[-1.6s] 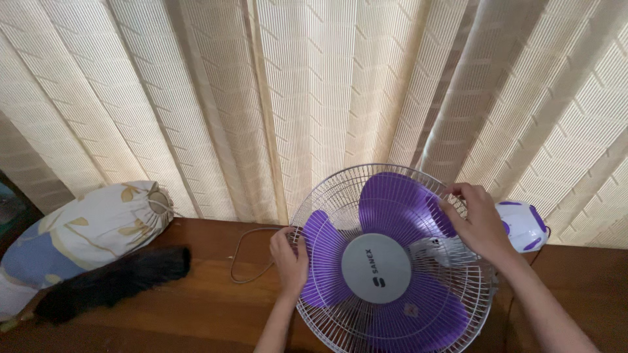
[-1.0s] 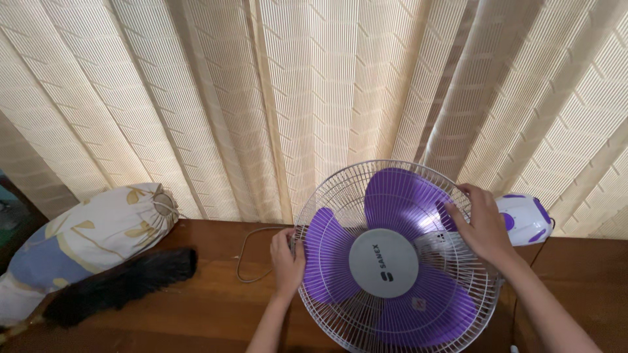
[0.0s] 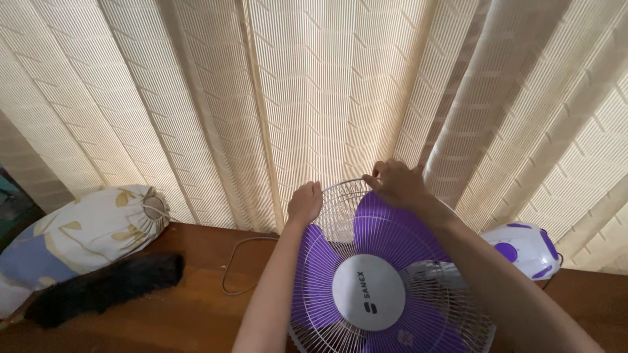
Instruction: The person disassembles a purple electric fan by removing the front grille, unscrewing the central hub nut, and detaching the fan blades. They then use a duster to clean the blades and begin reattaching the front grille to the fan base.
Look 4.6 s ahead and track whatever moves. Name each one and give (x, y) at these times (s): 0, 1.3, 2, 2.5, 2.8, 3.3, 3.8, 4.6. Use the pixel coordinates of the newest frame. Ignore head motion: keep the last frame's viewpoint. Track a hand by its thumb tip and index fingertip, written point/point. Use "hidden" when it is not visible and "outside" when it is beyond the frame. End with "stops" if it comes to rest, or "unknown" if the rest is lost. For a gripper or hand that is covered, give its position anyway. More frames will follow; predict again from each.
left hand: (317, 182)/(317, 198) (311, 179)/(312, 200) (313, 181)/(313, 202) (313, 183)/(313, 203) (313, 183)/(314, 202) (272, 236)/(285, 247) (275, 251)/(289, 257) (277, 249)/(288, 258)
right hand: (365, 178)/(379, 179) (316, 189)/(346, 191) (318, 191)/(346, 192) (318, 189)/(346, 192) (318, 187)/(345, 191) (316, 187)/(343, 193) (290, 209)/(309, 206) (294, 211)/(314, 210)

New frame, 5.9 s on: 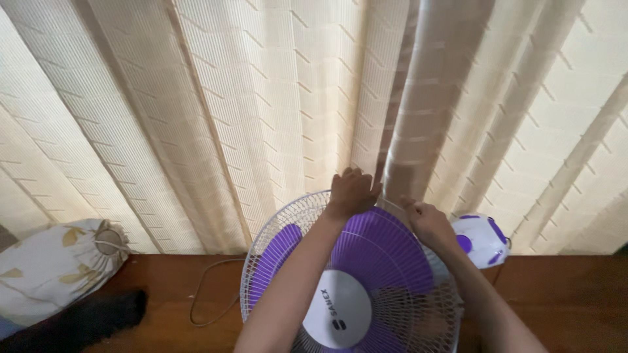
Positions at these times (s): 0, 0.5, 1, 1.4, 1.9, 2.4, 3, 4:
white plastic rim ring: (351, 289) (355, 297) (354, 298) (353, 301) (359, 302) (366, 301) (345, 305) outside
left hand: (377, 183)/(367, 188) (390, 190)/(385, 180) (390, 187)/(383, 188) (396, 178)/(381, 194) (396, 175)/(376, 199) (382, 184)/(367, 195) (253, 220)/(252, 218) outside
right hand: (404, 196)/(412, 222) (407, 203)/(417, 233) (404, 207)/(417, 228) (414, 208)/(421, 226) (451, 260)/(453, 261) (473, 265)/(469, 266) (426, 241)/(412, 238) outside

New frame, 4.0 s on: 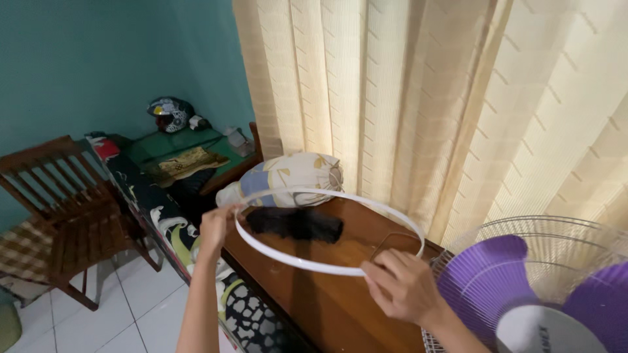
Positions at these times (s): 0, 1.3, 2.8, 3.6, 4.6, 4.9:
white plastic rim ring: (330, 231) (328, 254) (320, 249) stops
white wire front grille: (545, 329) (545, 329) (514, 325) (515, 342) (348, 293) (337, 266)
left hand: (230, 206)/(240, 205) (269, 276)/(263, 262) (407, 300)/(403, 313) (402, 308)/(403, 317) (220, 287)/(240, 258) (237, 292)/(229, 252)
right hand: (368, 276)/(366, 266) (372, 310)/(367, 301) outside outside (457, 297)/(467, 276) (434, 270)/(430, 255)

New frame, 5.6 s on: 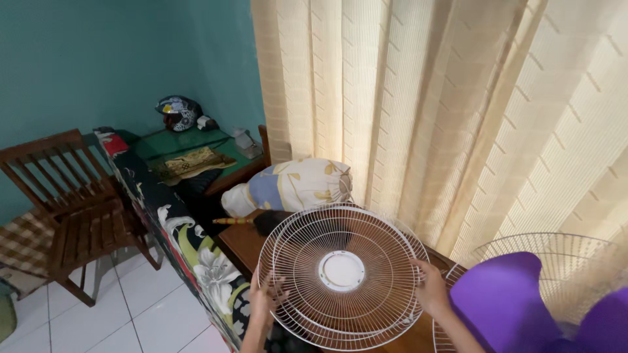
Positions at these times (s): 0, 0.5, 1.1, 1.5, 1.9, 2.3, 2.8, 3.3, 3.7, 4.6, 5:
purple three-blade fan propeller: (559, 338) (559, 338) (559, 338) (559, 338) (559, 338) (559, 338) outside outside stops
left hand: (268, 279)/(259, 264) (274, 281)/(264, 262) (273, 282)/(262, 268) (303, 292)/(297, 274) outside/(430, 350) outside outside/(532, 330) outside/(548, 337) outside/(549, 339) outside/(540, 341) outside/(538, 348)
right hand: (423, 286)/(411, 258) (411, 284)/(407, 258) (407, 283)/(406, 257) (390, 312)/(388, 278) (521, 345)/(522, 312) outside/(539, 327) outside/(569, 349) outside outside outside outside

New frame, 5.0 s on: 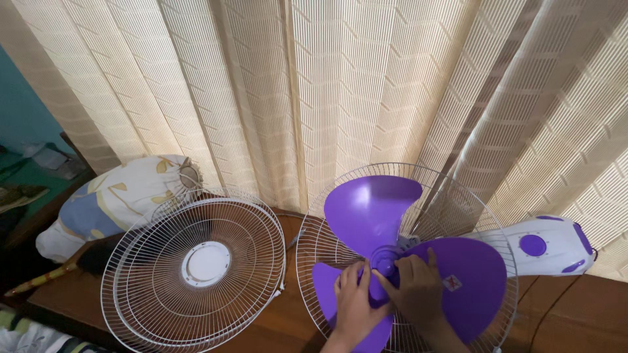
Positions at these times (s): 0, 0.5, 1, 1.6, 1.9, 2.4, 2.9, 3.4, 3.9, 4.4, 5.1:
left hand: (393, 304)/(367, 261) (379, 295)/(356, 258) (382, 289)/(372, 249) (382, 288)/(370, 250) (382, 291)/(370, 249) (395, 291)/(375, 250) (397, 293)/(380, 253) (392, 292)/(375, 256) (391, 294)/(375, 259) (391, 292)/(370, 256) (388, 294)/(372, 254)
right hand: (377, 274)/(399, 268) (380, 281)/(390, 254) (387, 281)/(385, 256) (396, 286)/(390, 245) (393, 273)/(379, 257) (391, 281)/(398, 259) (398, 286)/(376, 257) (384, 281)/(394, 256) (393, 291)/(380, 247) (386, 284)/(386, 258) (398, 280)/(380, 251)

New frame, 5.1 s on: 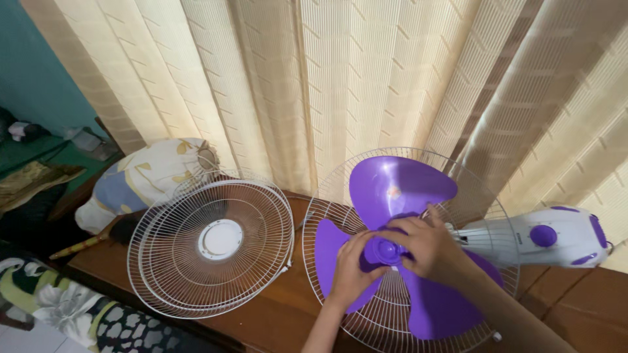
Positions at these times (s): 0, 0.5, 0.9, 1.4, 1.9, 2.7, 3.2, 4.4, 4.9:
right hand: (397, 259)/(381, 231) (389, 262)/(386, 236) (386, 262)/(393, 225) (390, 259)/(379, 240) (375, 261)/(386, 235) (387, 266)/(376, 243) (375, 265)/(390, 230) (387, 266)/(393, 226) (392, 262)/(389, 239)

